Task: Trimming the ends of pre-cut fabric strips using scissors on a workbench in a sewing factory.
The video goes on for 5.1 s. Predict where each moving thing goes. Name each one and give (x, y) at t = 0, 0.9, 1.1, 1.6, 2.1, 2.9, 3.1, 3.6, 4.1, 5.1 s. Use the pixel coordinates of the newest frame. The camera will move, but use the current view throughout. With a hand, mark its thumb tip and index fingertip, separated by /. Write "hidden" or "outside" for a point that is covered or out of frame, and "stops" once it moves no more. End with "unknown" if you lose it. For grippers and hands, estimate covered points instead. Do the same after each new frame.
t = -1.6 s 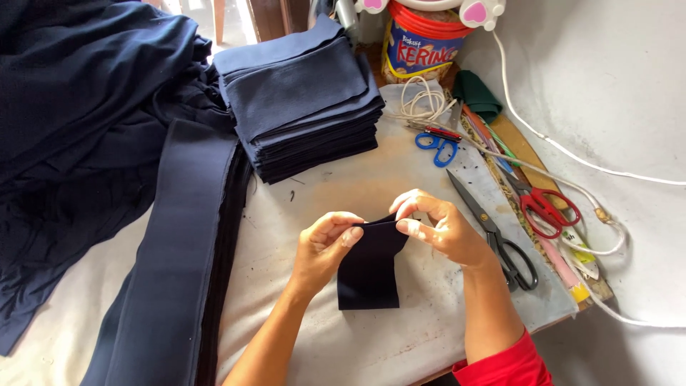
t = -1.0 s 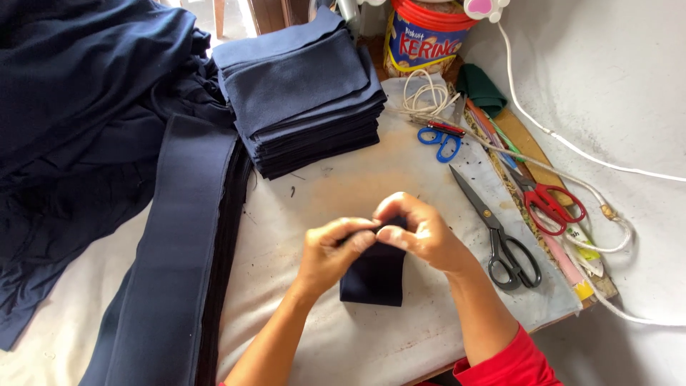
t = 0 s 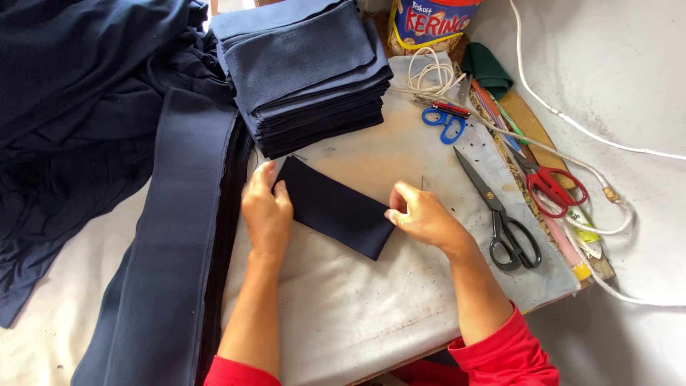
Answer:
folded navy fabric piece: (334, 208) (328, 219) (329, 219) (329, 219) (328, 218) (328, 220) (330, 220) (332, 216) (340, 213) (306, 64)
black tailor's scissors: (496, 207) (496, 214) (499, 221) (446, 292) (432, 294) (440, 301) (486, 241) (451, 231) (241, 197) (241, 197)
left hand: (282, 183)/(274, 162) (389, 245)/(387, 233) (390, 245)/(390, 235) (389, 242)/(390, 235) (387, 245)/(389, 237) (391, 245)/(389, 239) (391, 241)/(390, 235) (389, 232)/(390, 223) (356, 205)/(354, 190) (329, 185)/(332, 173)
right hand: (391, 218)/(392, 211) (503, 244)/(515, 231) (504, 260)/(515, 238) (441, 333)/(454, 323) (418, 340)/(451, 311) (436, 316)/(455, 329) (478, 265)/(501, 270) (474, 258)/(497, 252) (383, 217)/(391, 224) (357, 30)/(374, 18)

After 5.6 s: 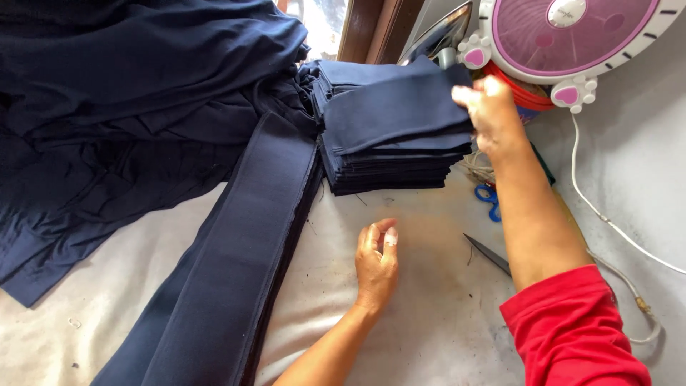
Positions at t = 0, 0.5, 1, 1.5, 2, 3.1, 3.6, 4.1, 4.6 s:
folded navy fabric piece: (397, 109) (396, 132) stops
black tailor's scissors: (502, 263) (502, 263) (502, 263) (502, 263) (603, 309) (570, 291) (540, 278) stops
long navy fabric strip: (241, 241) (241, 241) (241, 241) (241, 241) (241, 241) (346, 284) (641, 350) (496, 269) (477, 281)
left hand: (391, 233)/(395, 223) (396, 233)/(396, 223) (401, 233)/(397, 223) (397, 240)/(396, 226) (336, 280)/(350, 263) (304, 300)/(297, 280) (648, 280)/(602, 222) (467, 315)/(459, 310) (455, 242)/(469, 228)
right hand: (452, 94)/(468, 88) (396, 112)/(405, 97) (341, 157)/(337, 136) (452, 295)/(443, 281) (541, 320)/(539, 306) (544, 319)/(561, 302) (487, 349)/(457, 330) (533, 362)/(538, 348) outside

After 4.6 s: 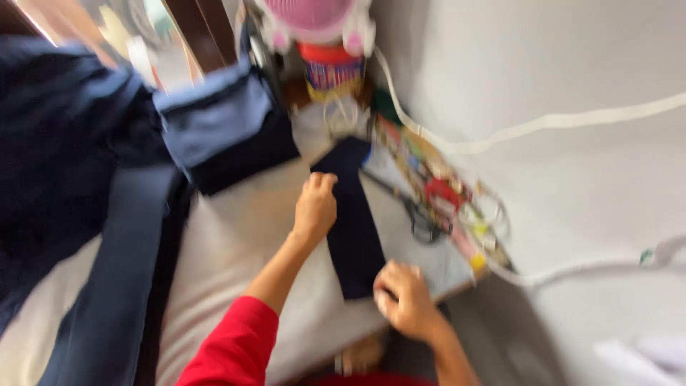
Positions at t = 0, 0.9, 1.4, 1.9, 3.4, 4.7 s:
black tailor's scissors: (407, 203) (407, 203) (407, 203) (402, 202) (382, 318) (382, 317)
long navy fabric strip: (349, 220) (350, 215) (352, 206) (346, 212) (333, 198) (339, 199)
left hand: (327, 195)/(334, 179) (328, 138)/(332, 140) (344, 202)/(337, 178) (346, 259)/(339, 231) (337, 253)/(341, 236) (346, 264)/(349, 245)
right hand: (377, 295)/(379, 294) (368, 282)/(383, 295) (412, 230)/(409, 221) (414, 232)/(411, 217) (381, 358)/(374, 360) (376, 351)/(385, 370)

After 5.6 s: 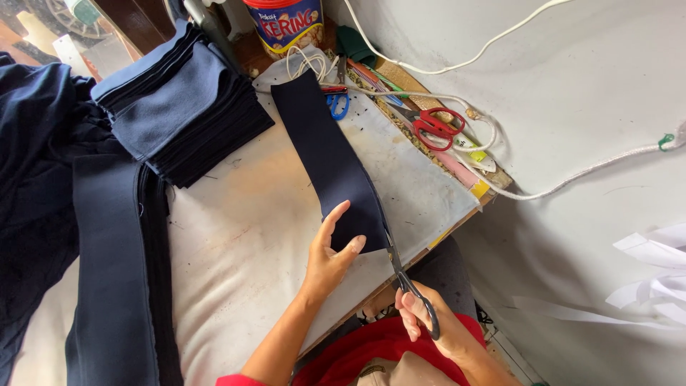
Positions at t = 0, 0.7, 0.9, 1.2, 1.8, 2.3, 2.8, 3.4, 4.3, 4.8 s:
long navy fabric strip: (338, 168) (334, 167) (333, 166) (336, 175) (333, 175) (335, 179) (334, 182) (335, 185) (341, 197) (340, 195)
left hand: (360, 238)/(349, 205) (359, 235)/(350, 206) (353, 231)/(348, 207) (361, 251)/(352, 211) (359, 250)/(351, 211) (355, 248)/(345, 209) (354, 248)/(343, 207) (358, 251)/(347, 209) (355, 248)/(347, 208) (353, 247)/(346, 208)
right hand: (402, 294)/(397, 308) (395, 296)/(401, 317) (395, 301)/(400, 322) (401, 300)/(392, 314) (393, 299)/(397, 321) (397, 288)/(389, 305) (396, 292)/(392, 307) (393, 285)/(393, 307) (396, 277)/(387, 299) (387, 280)/(390, 303)

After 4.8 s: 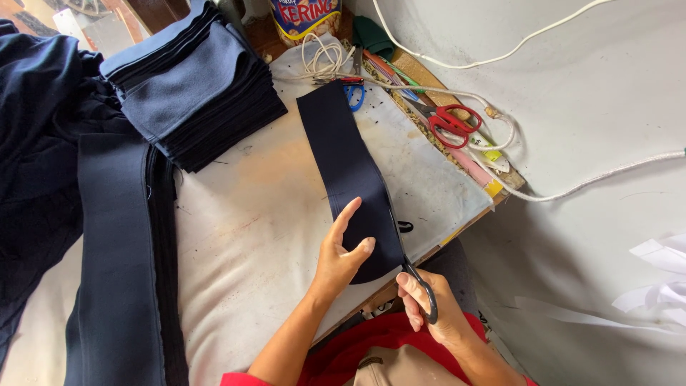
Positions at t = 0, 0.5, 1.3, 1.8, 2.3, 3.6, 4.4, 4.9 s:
long navy fabric strip: (354, 188) (355, 196) (361, 205) (365, 209) (363, 205) (355, 202) stops
left hand: (368, 240)/(361, 201) (363, 236)/(352, 195) (368, 242)/(357, 198) (369, 249)/(364, 202) (372, 252)/(360, 200) (269, 310)/(249, 343) (319, 316)/(323, 327) (358, 304)/(359, 300)

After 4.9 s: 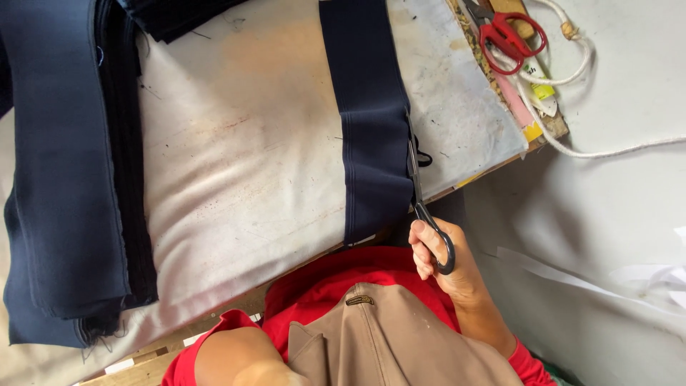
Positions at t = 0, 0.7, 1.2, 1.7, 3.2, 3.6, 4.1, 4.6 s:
long navy fabric strip: (374, 120) (375, 136) (367, 135) (372, 140) (376, 157) (376, 155) (375, 153) (365, 152)
left hand: (380, 254)/(382, 250) (356, 110)/(336, 81) (349, 125)/(361, 96) (374, 149)/(361, 90) (377, 157)/(366, 95) (377, 159)/(367, 95) (374, 156)/(362, 92) (364, 148)/(361, 93)
right hand: (416, 222)/(410, 241) (414, 227)/(417, 247) (414, 231)/(417, 250) (411, 226)/(396, 235) (411, 228)/(394, 237) (411, 225)/(395, 237) (400, 217)/(397, 239) (399, 225)/(393, 238)

